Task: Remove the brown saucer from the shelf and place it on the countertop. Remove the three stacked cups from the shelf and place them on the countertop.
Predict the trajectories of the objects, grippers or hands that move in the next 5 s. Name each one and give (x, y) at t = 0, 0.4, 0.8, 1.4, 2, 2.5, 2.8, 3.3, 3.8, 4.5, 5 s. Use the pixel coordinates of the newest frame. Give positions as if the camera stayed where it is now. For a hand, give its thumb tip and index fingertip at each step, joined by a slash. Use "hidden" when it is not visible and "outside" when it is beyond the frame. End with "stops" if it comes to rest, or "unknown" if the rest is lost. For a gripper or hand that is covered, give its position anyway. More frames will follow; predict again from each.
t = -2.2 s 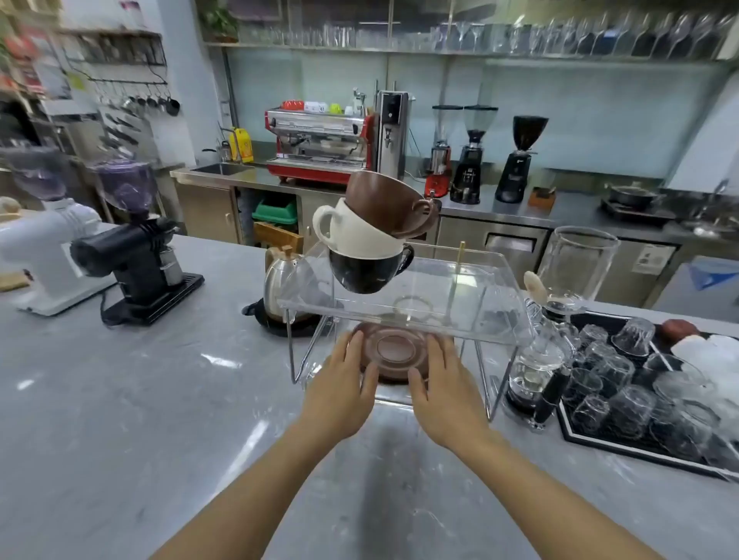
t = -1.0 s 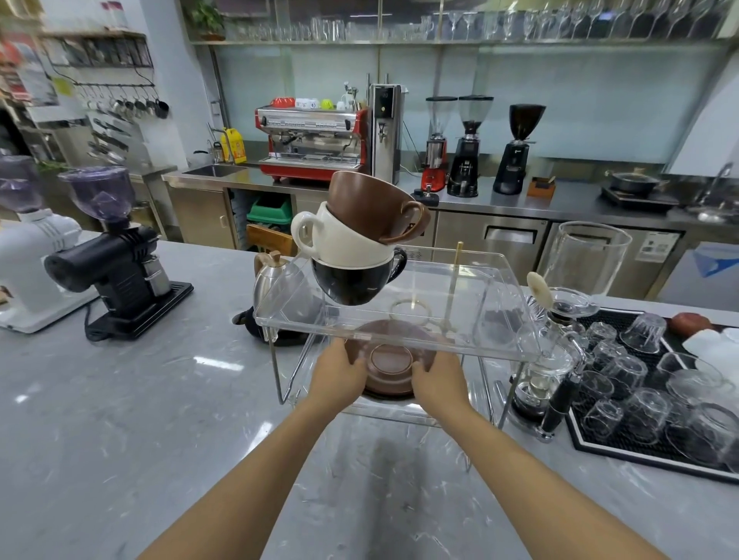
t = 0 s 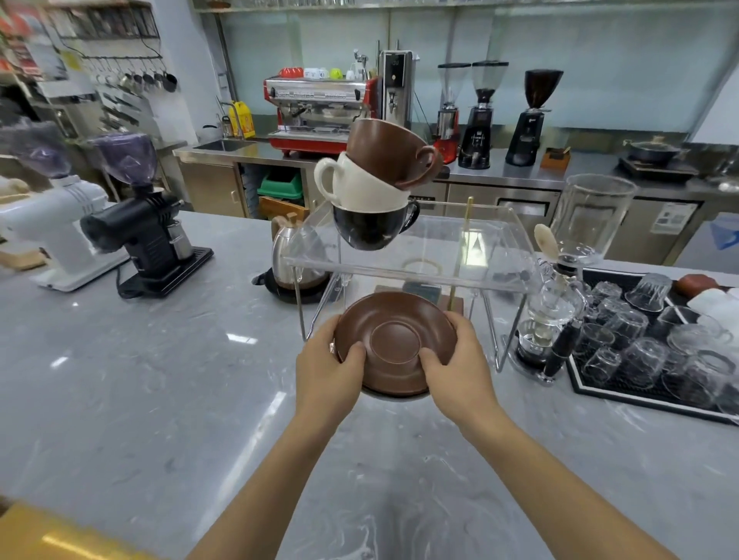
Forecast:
brown saucer: (395, 342) (385, 418) (388, 463) (395, 488) (381, 490) (377, 490) (378, 490) (380, 454) stops
left hand: (358, 346)/(365, 318) (347, 422)/(348, 387) (341, 455)/(355, 427) (352, 477)/(368, 448) (337, 476)/(353, 448) (338, 475)/(353, 448) (339, 477)/(351, 448) (312, 438)/(308, 426) (332, 305)/(330, 286) (333, 200)/(310, 195) (302, 143)/(350, 176)
right hand: (422, 347)/(442, 307) (427, 423)/(431, 384) (431, 464)/(434, 430) (434, 493)/(442, 457) (418, 499)/(425, 464) (413, 501)/(424, 463) (414, 502)/(422, 464) (449, 458)/(444, 445) (413, 338)/(411, 318) (401, 225)/(435, 189) (362, 224)/(402, 178)

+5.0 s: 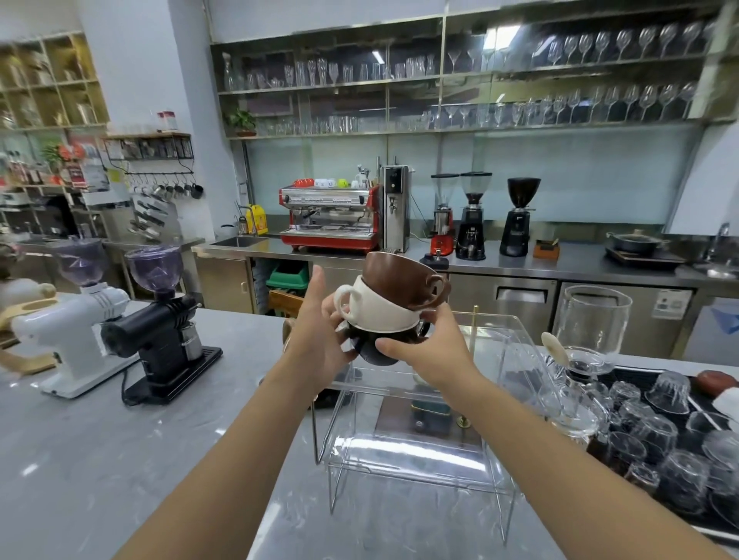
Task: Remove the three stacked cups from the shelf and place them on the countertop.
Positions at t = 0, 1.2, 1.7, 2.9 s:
brown cup: (400, 281) (408, 265) (506, 214) outside
white cup: (378, 311) (387, 298) (478, 264) outside
black cup: (381, 346) (390, 339) (477, 318) outside
left hand: (324, 271)/(365, 294) (356, 275)/(377, 285) (440, 245)/(463, 256) outside/(677, 549)
right hand: (379, 342)/(413, 296) (388, 334)/(409, 288) (494, 319)/(499, 260) outside

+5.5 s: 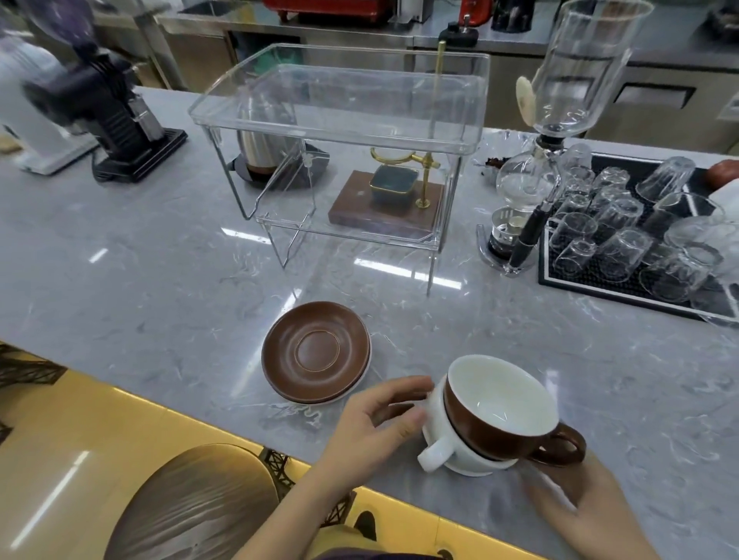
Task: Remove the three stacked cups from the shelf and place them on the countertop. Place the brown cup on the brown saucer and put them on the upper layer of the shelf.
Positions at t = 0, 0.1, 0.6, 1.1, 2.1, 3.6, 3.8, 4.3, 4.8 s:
brown saucer: (316, 351) (316, 351) (316, 351) (313, 350) (420, 319) (583, 326) stops
brown cup: (499, 410) (499, 410) (499, 410) (499, 410) (499, 410) (499, 410) (499, 410) (499, 407) (517, 375)
left hand: (421, 405)/(426, 378) (408, 401)/(414, 378) (293, 341)/(301, 350) (272, 349)/(257, 377) (371, 316)/(363, 345) (464, 313)/(452, 330) (472, 345)/(467, 348) (483, 447)/(477, 355) (504, 414)/(484, 311)
right hand: (501, 503)/(509, 449) (562, 469)/(543, 423) (468, 308)/(452, 304) (367, 328)/(380, 343) (469, 319)/(483, 337) (596, 351)/(587, 357) (603, 386)/(592, 390) (574, 442)/(566, 449) (599, 412)/(580, 418)

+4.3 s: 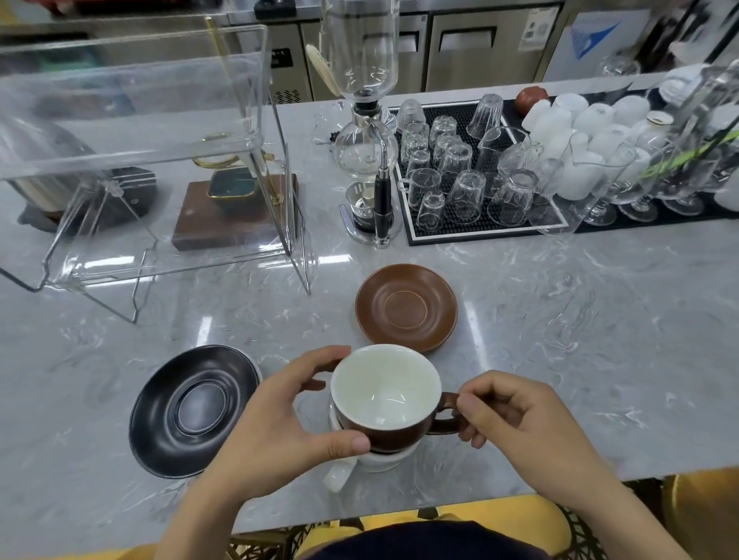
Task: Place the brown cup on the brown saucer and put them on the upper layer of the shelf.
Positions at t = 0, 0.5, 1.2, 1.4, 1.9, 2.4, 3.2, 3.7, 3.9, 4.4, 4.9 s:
brown saucer: (406, 308) (406, 308) (406, 308) (406, 308) (406, 308) (406, 308) (406, 308) (414, 302) (414, 304) (411, 298) (399, 356)
brown cup: (387, 396) (389, 361) (403, 291) (405, 290) (407, 294) (409, 295) (408, 296) (408, 296) (409, 296) (411, 281) (407, 266)
left hand: (373, 453)/(352, 352) (377, 416)/(343, 306) (384, 326)/(383, 256) (385, 323)/(387, 258) (391, 328)/(379, 261) (397, 309)/(380, 261) (352, 305)/(355, 311) (360, 313)/(361, 317) (357, 314)/(360, 319) (355, 302)/(357, 307) (334, 297)/(335, 305)
right hand: (458, 400)/(453, 410) (465, 369)/(455, 377) (454, 294)/(450, 300) (452, 294)/(449, 300) (453, 299)/(450, 301) (456, 300)/(451, 299) (472, 300)/(465, 297) (453, 302)/(445, 302) (456, 303)/(446, 303) (457, 284)/(452, 289) (469, 268)/(464, 282)

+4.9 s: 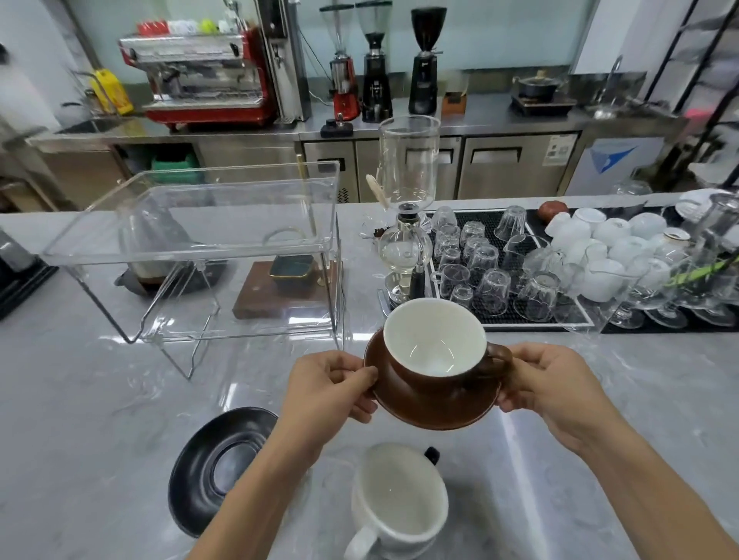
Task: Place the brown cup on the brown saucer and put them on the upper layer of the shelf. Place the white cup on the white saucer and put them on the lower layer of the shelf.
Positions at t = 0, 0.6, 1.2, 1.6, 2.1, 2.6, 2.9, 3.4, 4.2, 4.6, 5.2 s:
brown saucer: (432, 404) (371, 367) (200, 234) (155, 203) (169, 206) (164, 212) (169, 215) (158, 208) (153, 212) stops
brown cup: (435, 349) (372, 289) (203, 170) (154, 155) (164, 168) (158, 178) (162, 179) (154, 176) (147, 178) stops
left hand: (370, 371)/(370, 378) (284, 336)/(281, 346) (101, 223)/(97, 235) (70, 196)/(67, 203) (99, 197)/(95, 202) (105, 204)/(86, 202) (104, 215)/(74, 201) (64, 192)/(66, 207) (191, 314)/(176, 330) (257, 450)/(244, 472) (166, 480)/(165, 503)
right hand: (492, 356)/(487, 368) (450, 299)/(445, 313) (284, 189)/(281, 202) (227, 170)/(225, 181) (227, 179)/(219, 185) (221, 186)/(213, 189) (224, 197)/(216, 200) (235, 176)/(241, 182) (266, 294)/(275, 296) (294, 438)/(305, 444) (290, 416)/(290, 426)

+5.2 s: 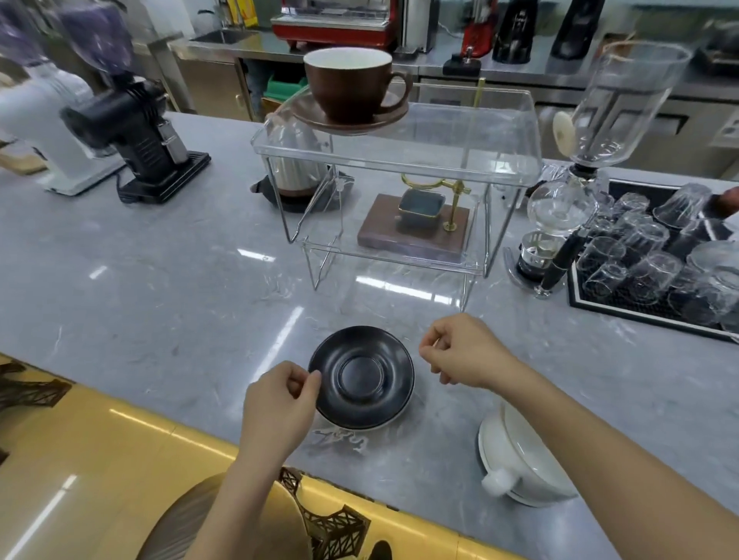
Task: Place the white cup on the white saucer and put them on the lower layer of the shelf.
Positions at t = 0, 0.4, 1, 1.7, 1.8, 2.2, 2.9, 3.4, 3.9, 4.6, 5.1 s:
black saucer: (361, 376) (352, 372) (367, 357) (507, 345) (523, 344) (573, 359) (575, 372) stops
white cup: (522, 457) (522, 457) (522, 457) (522, 457) (522, 457) (522, 457) (522, 457) (522, 457) (522, 457) (531, 446) (538, 438)
left hand: (316, 369)/(315, 387) (312, 377)/(308, 380) (322, 361)/(320, 370) (439, 345)/(438, 357) (455, 342)/(455, 354) (503, 349)/(509, 355) (507, 359)/(510, 360) (503, 360)/(505, 363) (491, 394)/(495, 398) (526, 475)/(513, 485) (517, 473)/(517, 488)
right hand: (427, 347)/(425, 355) (412, 358)/(414, 360) (427, 355)/(429, 360) (548, 357)/(547, 355) (564, 360)/(561, 358) (619, 386)/(614, 390) (625, 396)/(620, 393) (630, 396)/(635, 391) (605, 425)/(604, 413) (554, 515)/(580, 405) (563, 511)/(597, 403)

